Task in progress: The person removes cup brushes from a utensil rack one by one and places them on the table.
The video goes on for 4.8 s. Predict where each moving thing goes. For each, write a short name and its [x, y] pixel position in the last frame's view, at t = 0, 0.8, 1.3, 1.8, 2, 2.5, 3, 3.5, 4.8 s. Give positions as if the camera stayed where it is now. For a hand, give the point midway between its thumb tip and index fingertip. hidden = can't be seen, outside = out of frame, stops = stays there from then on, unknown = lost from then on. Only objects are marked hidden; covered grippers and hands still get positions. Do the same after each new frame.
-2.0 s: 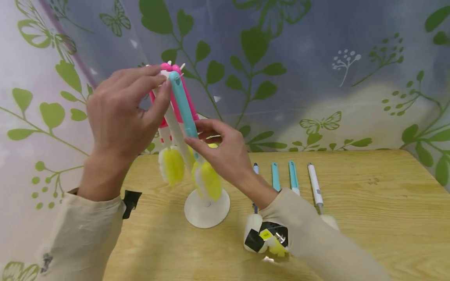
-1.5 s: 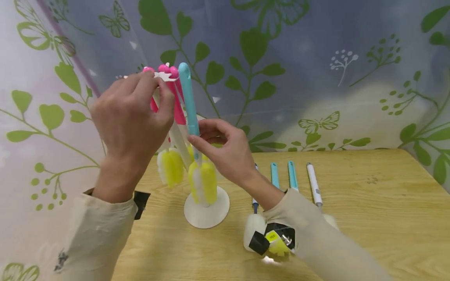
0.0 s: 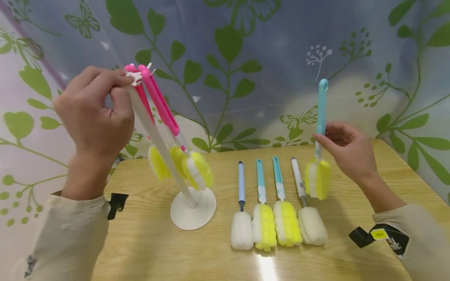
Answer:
teal-handled yellow sponge brush: [320, 143] [336, 187] [327, 196] [323, 196] stops
pink-handled yellow sponge brush: [177, 134] [177, 134] [177, 134] [177, 134] [177, 134] [177, 134] [177, 134] [177, 134] [169, 142]
right hand: [314, 134] [327, 165] [317, 176] [314, 178] [314, 179] [316, 177] [316, 164] [287, 155] [171, 138]

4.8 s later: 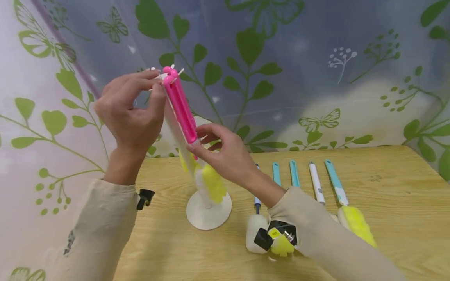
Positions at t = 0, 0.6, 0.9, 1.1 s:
pink-handled yellow sponge brush: [193, 143] [194, 139] [201, 138] [215, 133]
right hand: [193, 139] [191, 136] [200, 134] [213, 129]

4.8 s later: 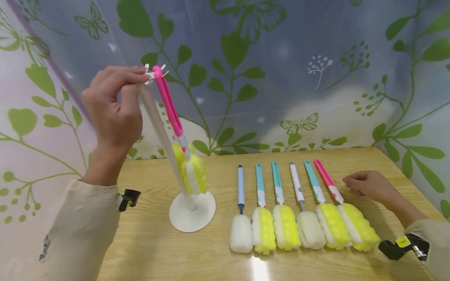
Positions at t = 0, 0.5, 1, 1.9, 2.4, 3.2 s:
pink-handled yellow sponge brush: [181, 137] [181, 137] [181, 137] [180, 142] [179, 139] [209, 133]
left hand: [142, 81] [144, 84] [151, 88] [148, 89] stops
right hand: [338, 177] [316, 155] [259, 144] [185, 136] [176, 132] [208, 125]

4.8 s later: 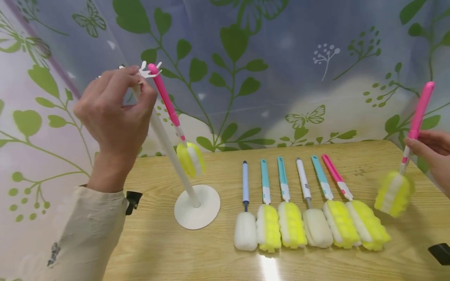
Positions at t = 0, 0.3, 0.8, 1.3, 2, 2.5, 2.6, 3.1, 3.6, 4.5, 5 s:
pink-handled yellow sponge brush: [408, 152] [409, 174] [396, 185] [374, 193] [371, 198] stops
pink-handled yellow sponge brush: [178, 127] [178, 127] [178, 127] [178, 127] [178, 127] [178, 127] [178, 127] [178, 127] [178, 127] [178, 133] [192, 122]
right hand: [399, 138] [400, 153] [382, 160] [360, 168] [356, 176] unknown

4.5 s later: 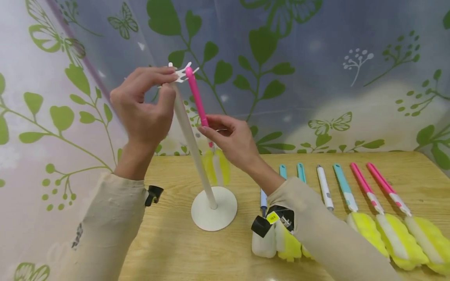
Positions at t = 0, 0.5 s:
pink-handled yellow sponge brush: [207, 134] [225, 125]
right hand: [204, 125] [219, 120]

